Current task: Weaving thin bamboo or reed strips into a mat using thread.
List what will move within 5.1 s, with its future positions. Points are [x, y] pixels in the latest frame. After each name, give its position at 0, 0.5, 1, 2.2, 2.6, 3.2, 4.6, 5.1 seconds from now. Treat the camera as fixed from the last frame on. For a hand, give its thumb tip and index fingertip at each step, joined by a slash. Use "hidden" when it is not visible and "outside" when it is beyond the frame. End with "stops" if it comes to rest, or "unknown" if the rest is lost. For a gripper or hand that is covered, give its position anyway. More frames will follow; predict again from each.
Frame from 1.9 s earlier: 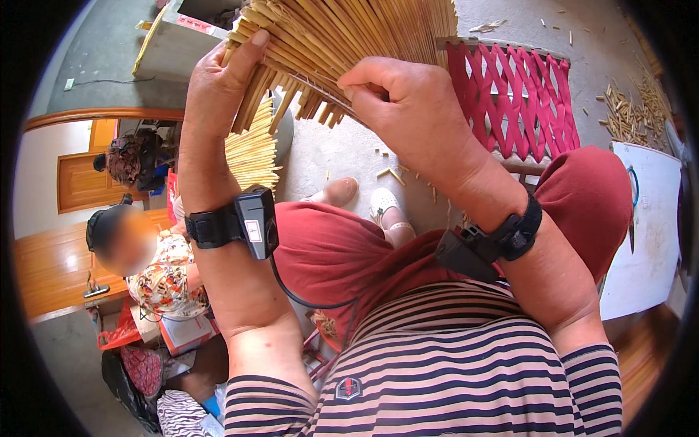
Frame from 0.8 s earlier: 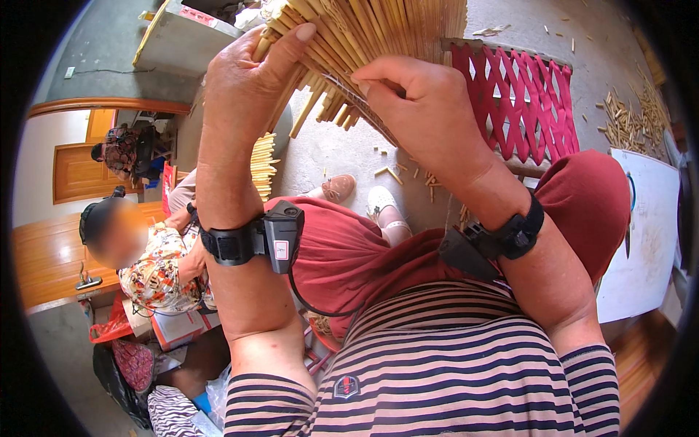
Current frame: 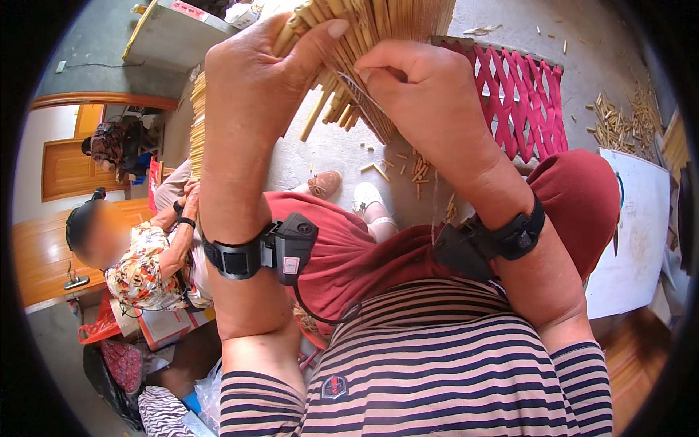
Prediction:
woven reed mat: [371, 27] [435, 39] [448, 45] [450, 47] [466, 45] [422, 32] [292, 53] [281, 46]
needle with white thread: [363, 96] [462, 260] hidden hidden hidden hidden [313, 126] [277, 113]
left hand: [342, 27]/[315, 29] [421, 173]/[397, 132] [486, 188]/[449, 114] [502, 214]/[489, 127] [488, 172]/[465, 93] [441, 116]/[414, 82] [258, 110]/[253, 102] [233, 99]/[232, 91]
right hand: [372, 69]/[364, 64] [473, 121]/[463, 117] [529, 117]/[523, 124] unknown

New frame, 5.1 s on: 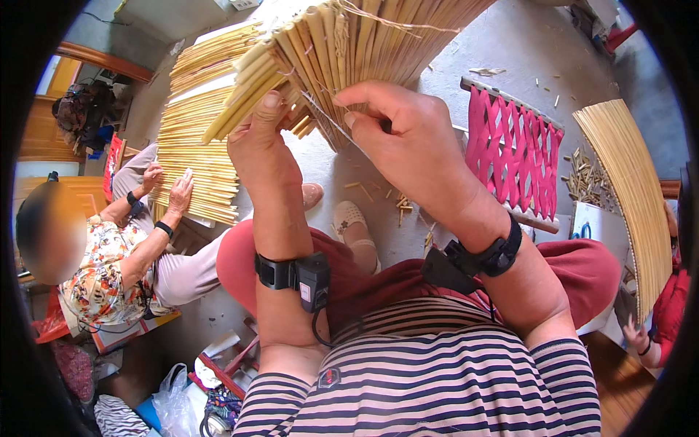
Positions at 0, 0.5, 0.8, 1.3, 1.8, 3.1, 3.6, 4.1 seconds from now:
needle with white thread: [339, 127] [322, 109] stops
left hand: [273, 89]/[265, 77] [255, 88]/[248, 77] [260, 91]/[252, 82] [262, 93]/[257, 84] [262, 96]/[250, 81] [266, 95]/[255, 81] [268, 95]/[253, 79] [270, 94]/[260, 81]
right hand: [357, 112]/[345, 93] [342, 118]/[325, 93] [340, 120]/[323, 94] [342, 121]/[326, 96] [341, 121]/[324, 94] [342, 127]/[325, 99] [342, 124]/[324, 96] [343, 122]/[327, 96]

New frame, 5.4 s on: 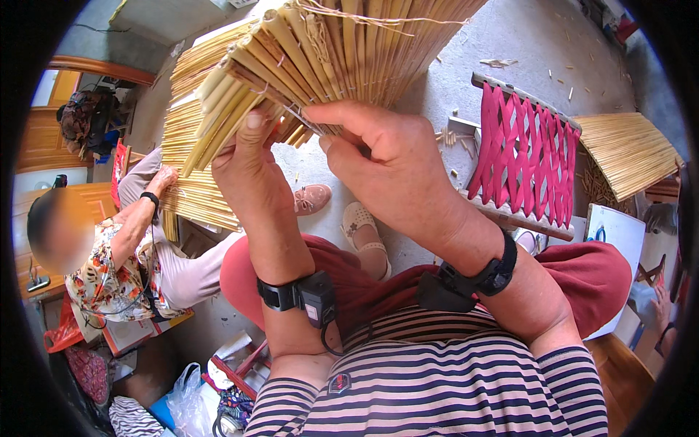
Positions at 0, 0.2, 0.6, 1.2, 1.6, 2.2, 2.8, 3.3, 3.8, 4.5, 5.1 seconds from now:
woven reed mat: [339, 55] [338, 56] [355, 54] [476, 137] [495, 130] [496, 132] [495, 129] [493, 129] [488, 114] [542, 149] [536, 166]
needle with white thread: hidden hidden [326, 132] [472, 282] hidden hidden hidden hidden [489, 284] [489, 284] [481, 257]
left hand: [254, 108]/[237, 91] [252, 109]/[236, 93] [271, 117]/[252, 97] [434, 227]/[424, 200] [463, 228]/[464, 207] [463, 226]/[465, 206] [463, 221]/[465, 199] [466, 223]/[467, 200] [412, 211]/[417, 200] [481, 205]/[487, 205] [431, 171]/[442, 175]

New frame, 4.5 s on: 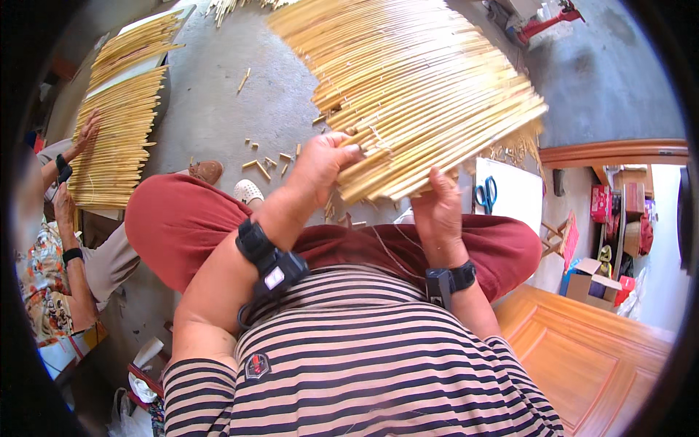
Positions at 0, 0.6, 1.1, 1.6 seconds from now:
woven reed mat: [410, 87] [408, 108] [405, 110] [404, 118]
needle with white thread: [391, 249] [372, 216] [366, 215] [355, 217]
left hand: [358, 142]/[365, 143] [313, 122]/[323, 128] [325, 149]/[341, 148] [337, 155]/[343, 160]
right hand: [434, 165]/[419, 154] [371, 158]/[372, 153] [365, 152]/[366, 151] [360, 219]/[363, 223]

